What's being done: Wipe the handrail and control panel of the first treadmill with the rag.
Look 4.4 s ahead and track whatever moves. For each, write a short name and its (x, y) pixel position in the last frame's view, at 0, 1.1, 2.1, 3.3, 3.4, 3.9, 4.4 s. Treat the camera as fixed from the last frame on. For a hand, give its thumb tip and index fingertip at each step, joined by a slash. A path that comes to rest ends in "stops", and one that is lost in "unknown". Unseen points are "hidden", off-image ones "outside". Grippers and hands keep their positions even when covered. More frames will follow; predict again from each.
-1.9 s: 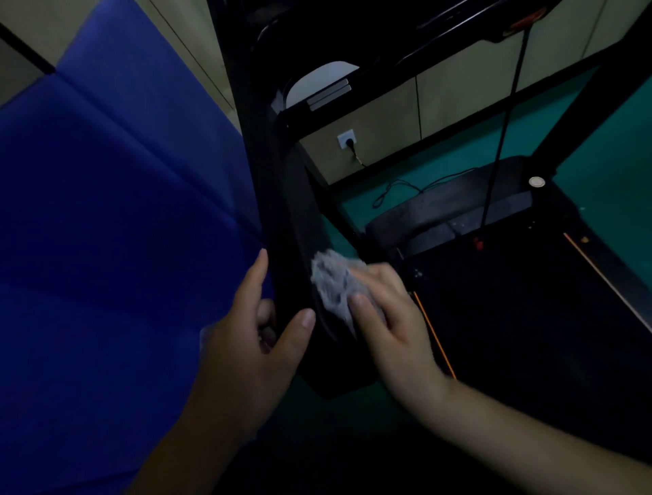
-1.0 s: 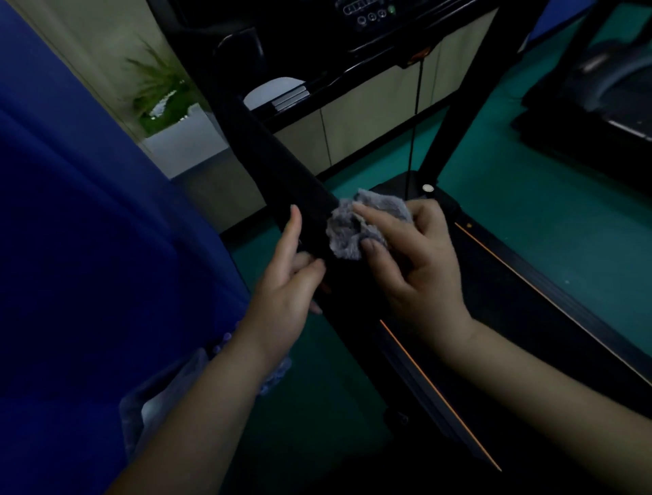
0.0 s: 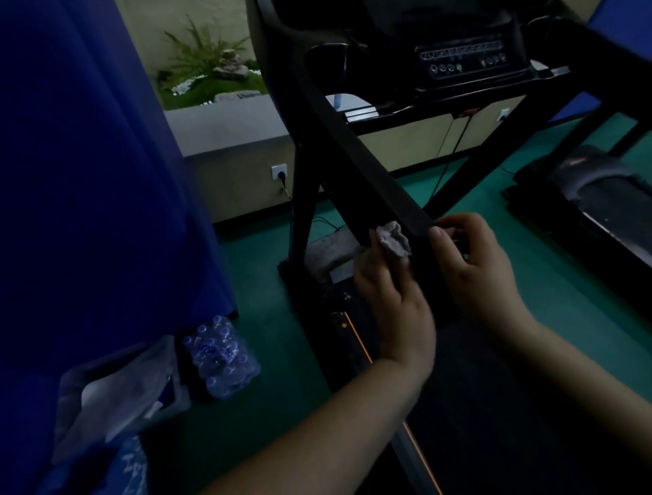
gray cleaning rag: (390, 243) (333, 183) (299, 125) (314, 125) (309, 126) (366, 245) (374, 332)
left hand: (401, 258)/(379, 233) (341, 179)/(333, 178) (305, 133)/(291, 125) (314, 131)/(307, 125) (312, 132)/(308, 131) (362, 251)/(366, 224) (380, 344)/(370, 296)
right hand: (431, 229)/(433, 224) (360, 190)/(372, 151) (359, 192)/(370, 161) (392, 224)/(403, 193) (396, 229)/(409, 194) (402, 222)/(412, 195) (411, 228)/(419, 204)

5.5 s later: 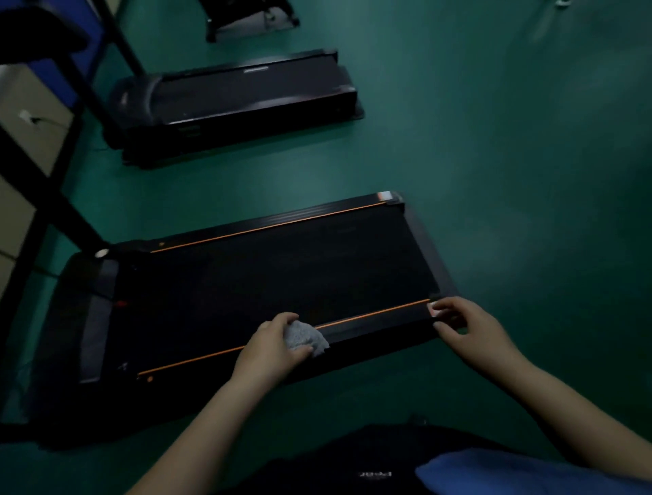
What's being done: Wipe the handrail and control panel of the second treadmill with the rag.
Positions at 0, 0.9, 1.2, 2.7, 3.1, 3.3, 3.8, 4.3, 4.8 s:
gray cleaning rag: (304, 338) (463, 185) (464, 145) (421, 25) (374, 20) (355, 8) (312, 14) (247, 2) outside
left hand: (313, 343)/(297, 310) (471, 191)/(460, 173) (471, 151)/(461, 133) (428, 24)/(411, 20) (379, 19)/(364, 18) (360, 7)/(345, 6) (315, 11)/(302, 15) outside/(237, 1) outside
right hand: (434, 326)/(431, 311) (563, 197)/(566, 182) (555, 149)/(559, 132) (466, 3)/outside outside outside outside outside outside

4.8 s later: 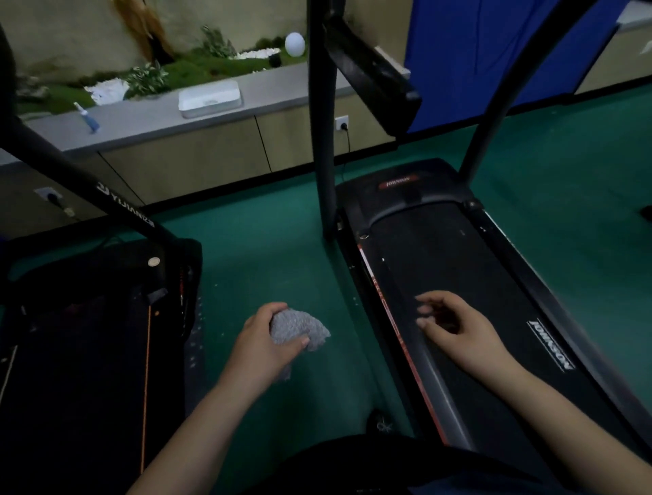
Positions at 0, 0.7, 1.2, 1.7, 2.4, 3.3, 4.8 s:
gray cleaning rag: (296, 331) (321, 162) (368, 43) (364, 44) (355, 28) (360, 38) (359, 38)
left hand: (307, 338)/(288, 305) (314, 149)/(307, 141) (375, 31)/(357, 20) (364, 32)/(358, 20) (358, 12)/(366, 28) (362, 15)/(372, 29) (353, 38)/(352, 13)
right hand: (417, 324)/(415, 304) (419, 89)/(416, 89) (413, 82)/(411, 94) (403, 86)/(412, 95) (372, 85)/(395, 73) (365, 73)/(395, 77) (422, 36)/(423, 55)

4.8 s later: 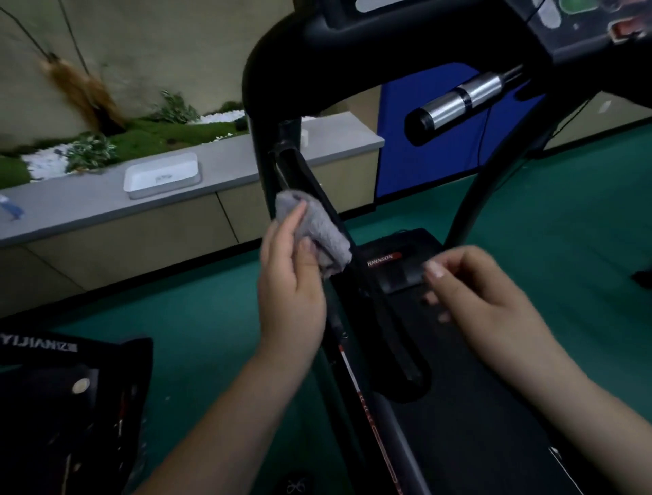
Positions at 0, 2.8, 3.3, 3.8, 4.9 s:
gray cleaning rag: (314, 231) (326, 183) (368, 257) (428, 365) (435, 320)
left hand: (303, 234)/(300, 194) (387, 286)/(334, 238) (375, 281)/(327, 241) (383, 280)/(324, 250) (374, 277)/(324, 250)
right hand: (423, 263)/(425, 277) (317, 207)/(322, 200) unknown

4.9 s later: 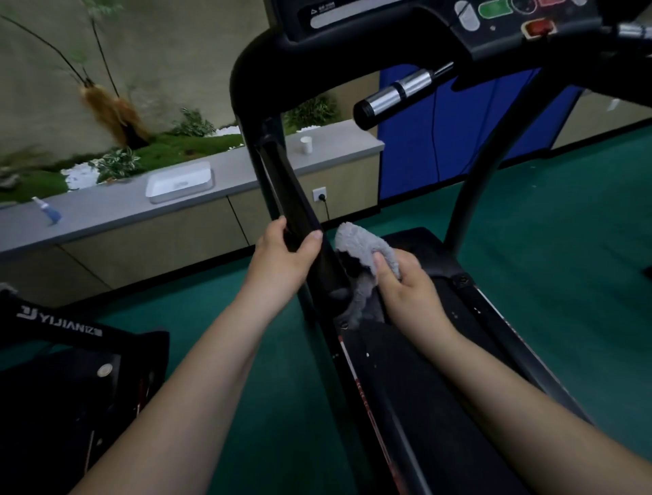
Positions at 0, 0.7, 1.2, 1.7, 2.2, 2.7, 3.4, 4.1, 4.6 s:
gray cleaning rag: (364, 260) (398, 93) (381, 107) (357, 126) (363, 120) (372, 113) outside outside outside
left hand: (319, 229)/(288, 216) (314, 216)/(278, 186) (317, 202)/(274, 168) (312, 206)/(270, 172) (310, 204)/(268, 169) (312, 202)/(268, 165) outside outside outside
right hand: (370, 257)/(361, 257) (410, 100)/(395, 72) (390, 114)/(363, 96) (366, 135)/(337, 125) (376, 131)/(344, 105) (381, 123)/(350, 100) outside outside outside

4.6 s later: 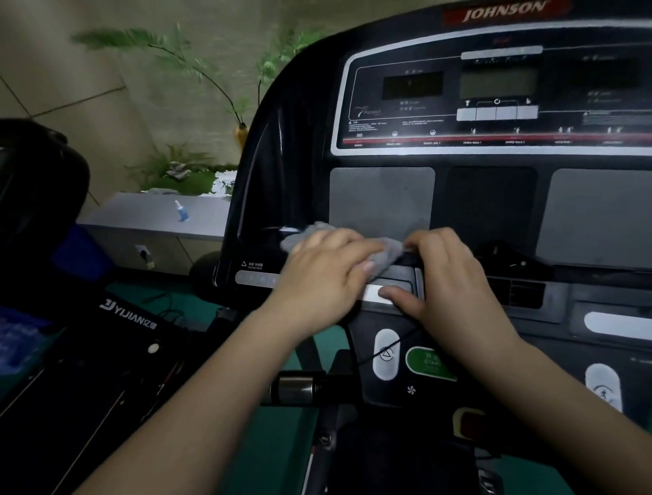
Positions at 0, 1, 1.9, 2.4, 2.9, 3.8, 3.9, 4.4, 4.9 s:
gray cleaning rag: (344, 248) (302, 80) (295, 66) (282, 191) (287, 222) (304, 248) (307, 258) (300, 238) (223, 246)
left hand: (366, 259)/(379, 243) (296, 84)/(302, 52) (300, 86)/(288, 60) (283, 202)/(297, 183) (301, 230)/(305, 230) (311, 258)/(311, 246) (311, 277)/(316, 258) (311, 252)/(312, 245) (243, 251)/(229, 220)
right hand: (384, 293)/(408, 253) (354, 266)/(378, 261) (357, 266)/(380, 263) stops

